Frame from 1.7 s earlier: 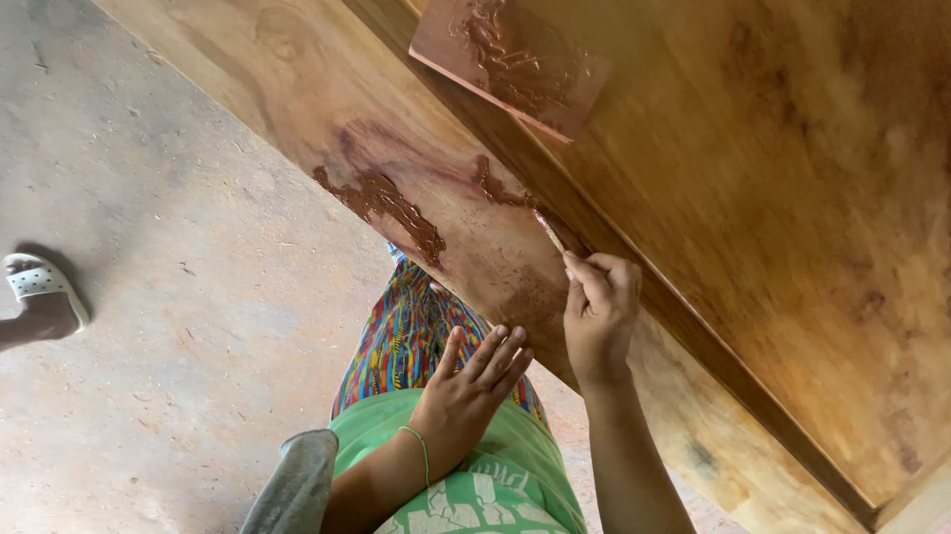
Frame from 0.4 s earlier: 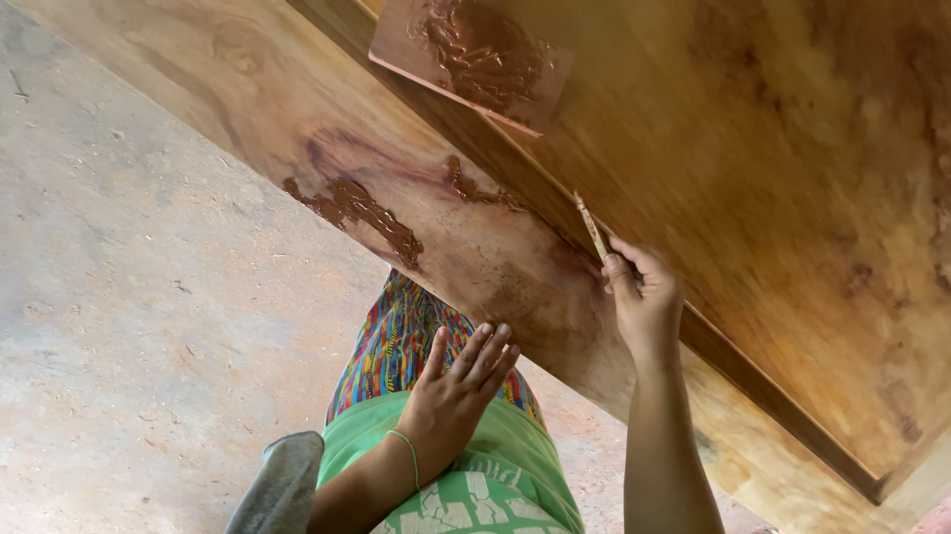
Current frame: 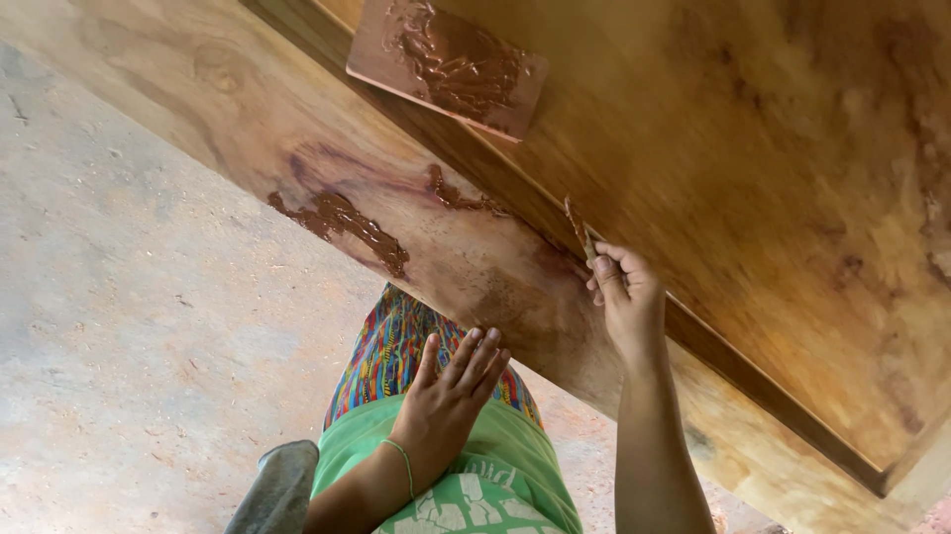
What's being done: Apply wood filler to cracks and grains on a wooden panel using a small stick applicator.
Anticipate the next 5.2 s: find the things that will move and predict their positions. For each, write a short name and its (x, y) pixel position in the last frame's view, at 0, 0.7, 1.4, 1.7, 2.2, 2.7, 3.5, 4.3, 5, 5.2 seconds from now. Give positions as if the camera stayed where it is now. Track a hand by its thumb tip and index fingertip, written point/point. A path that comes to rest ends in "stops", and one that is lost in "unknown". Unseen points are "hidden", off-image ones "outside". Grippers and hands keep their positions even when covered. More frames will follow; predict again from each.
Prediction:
small wooden stick applicator: (582, 236) (560, 242) (562, 169) (539, 122) (496, 88) (495, 91) (555, 213) (558, 233) (555, 248) (564, 233)
left hand: (482, 397)/(504, 348) (488, 399)/(505, 346) (491, 398)/(499, 350) (492, 397)/(500, 350) (483, 399)/(493, 353) (482, 402)/(492, 354) (502, 391)/(495, 354) (511, 389)/(498, 358) stops
right hand: (599, 262)/(592, 249) (572, 266)/(577, 247) (581, 189)/(584, 164) (559, 148)/(559, 124) (530, 117)/(521, 93) (526, 113)/(517, 106) (575, 238)/(569, 216) (581, 255)/(570, 229) (571, 258)/(561, 240) (581, 246)/(573, 228)

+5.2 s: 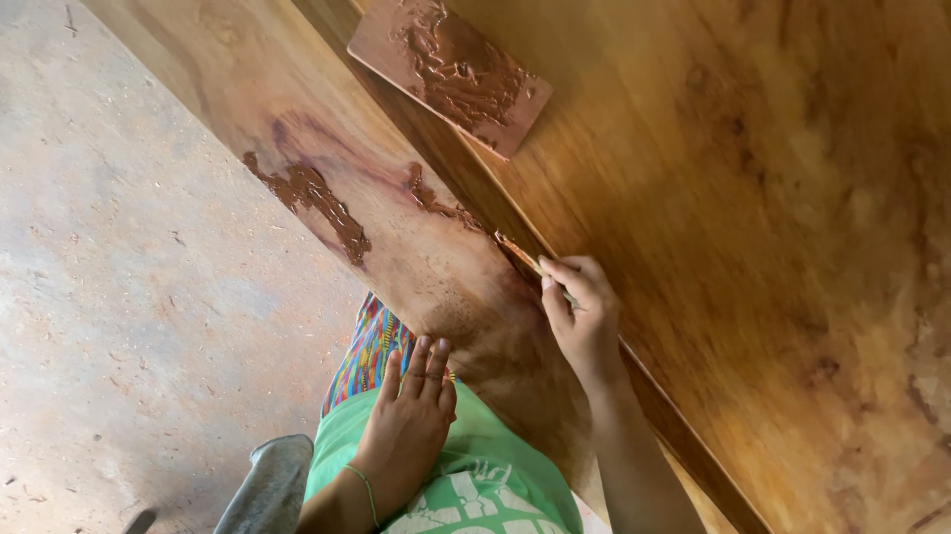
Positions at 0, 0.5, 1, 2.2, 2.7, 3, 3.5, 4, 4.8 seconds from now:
small wooden stick applicator: (530, 263) (529, 264) (540, 274) (541, 283) (552, 288) (544, 286) (547, 279) (540, 285) (548, 293)
right hand: (545, 281)/(540, 260) (545, 290)/(541, 266) (556, 297)/(552, 276) (559, 309)/(554, 285) (573, 308)/(567, 288) (566, 302)/(559, 281) (564, 300)/(559, 275) (557, 310)/(552, 287) (567, 316)/(561, 298)

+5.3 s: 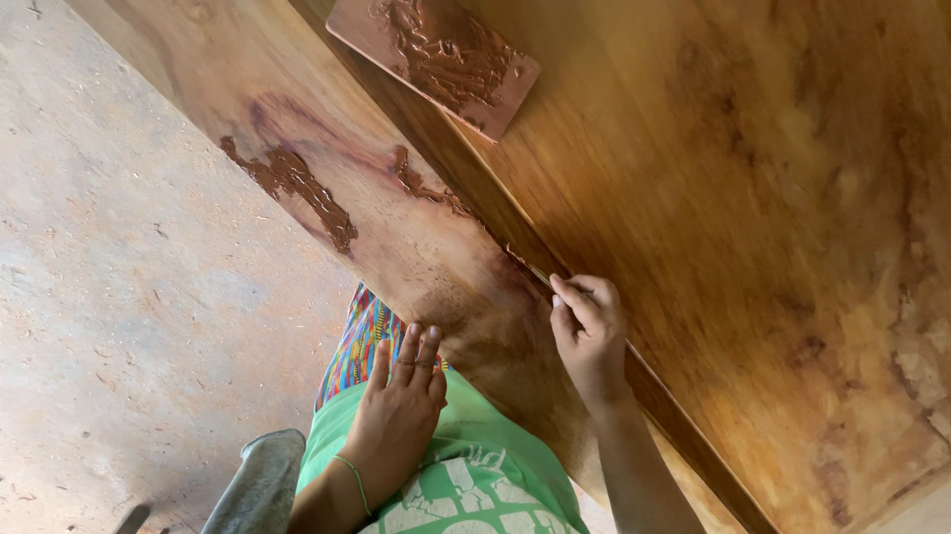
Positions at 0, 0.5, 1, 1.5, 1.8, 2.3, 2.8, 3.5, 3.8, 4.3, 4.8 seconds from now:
small wooden stick applicator: (539, 274) (545, 279) (541, 280) (538, 275) (533, 271) (535, 290) (525, 281) (522, 273) (517, 274) (527, 276) (515, 269)
right hand: (557, 302)/(553, 278) (570, 302)/(564, 277) (566, 302)/(555, 277) (553, 297)/(553, 268) (552, 300)/(544, 276) (552, 316)/(546, 293) (539, 323)/(534, 299) (534, 311)/(530, 288) (530, 315)/(524, 290) (540, 311)/(537, 291) (528, 309)/(522, 286)

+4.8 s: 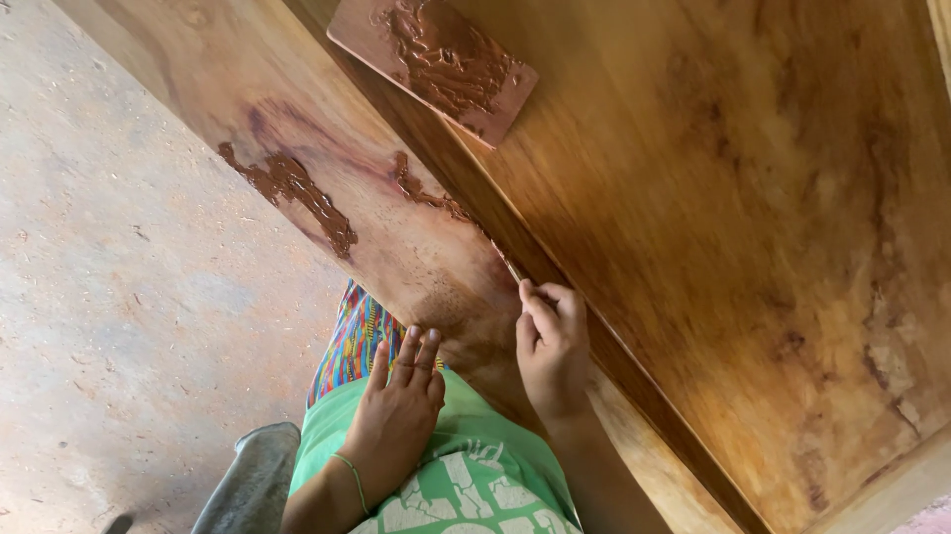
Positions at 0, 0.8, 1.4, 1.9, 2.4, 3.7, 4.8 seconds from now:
small wooden stick applicator: (514, 271) (505, 261) (511, 263) (504, 274) (515, 268) (507, 261) (495, 255)
right hand: (527, 311)/(521, 288) (519, 301)/(513, 277) (522, 302)/(519, 280) (519, 308)/(512, 285) (534, 303)/(524, 280) (520, 300)/(514, 275) (508, 297)/(501, 269)

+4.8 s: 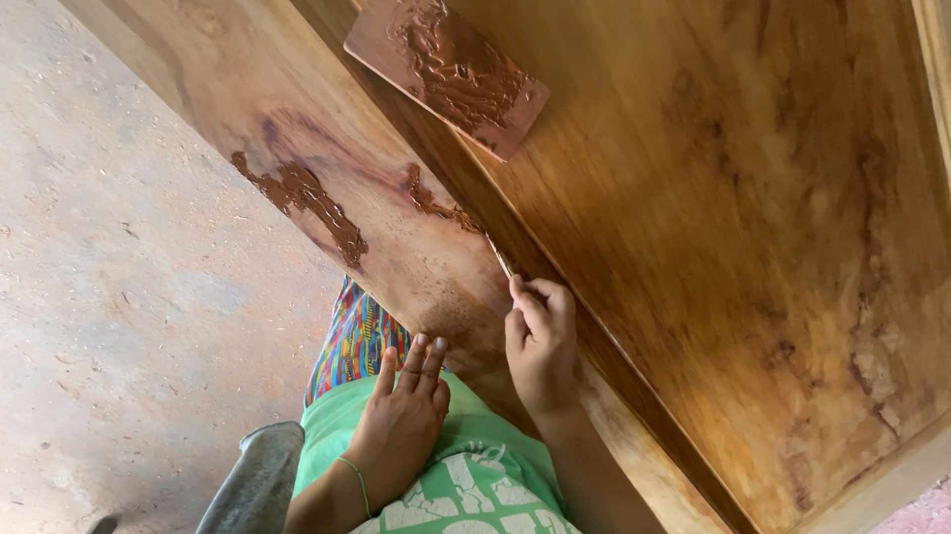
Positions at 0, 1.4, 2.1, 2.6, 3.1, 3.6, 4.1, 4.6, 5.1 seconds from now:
small wooden stick applicator: (505, 266) (516, 274) (526, 285) (529, 289) (541, 185) (517, 108) (514, 105) (535, 150) (515, 256)
right hand: (517, 307)/(511, 280) (526, 311)/(524, 289) (536, 322)/(536, 302) (536, 327)/(537, 303) (557, 224)/(555, 191) (544, 151)/(531, 121) (549, 134)/(533, 112) (545, 169)/(535, 148) (531, 277)/(524, 248)

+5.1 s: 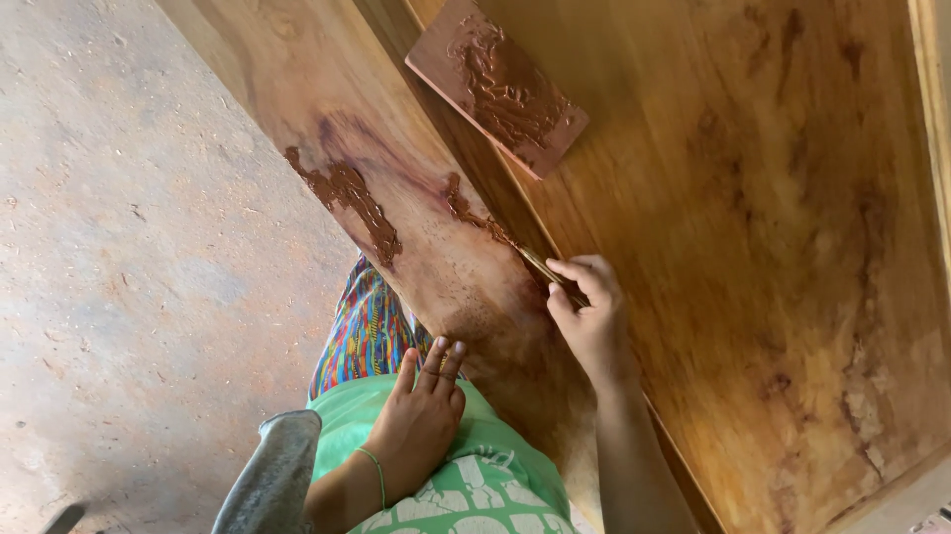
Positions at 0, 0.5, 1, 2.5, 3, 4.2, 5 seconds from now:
small wooden stick applicator: (542, 268) (539, 269) (544, 269) (540, 270) (523, 265) (541, 270) (527, 253)
right hand: (555, 290)/(553, 262) (550, 289)/(547, 267) (566, 293)/(558, 269) (553, 288)/(547, 263) (538, 291)/(531, 271) (547, 283)/(542, 259) (545, 266)/(533, 252)

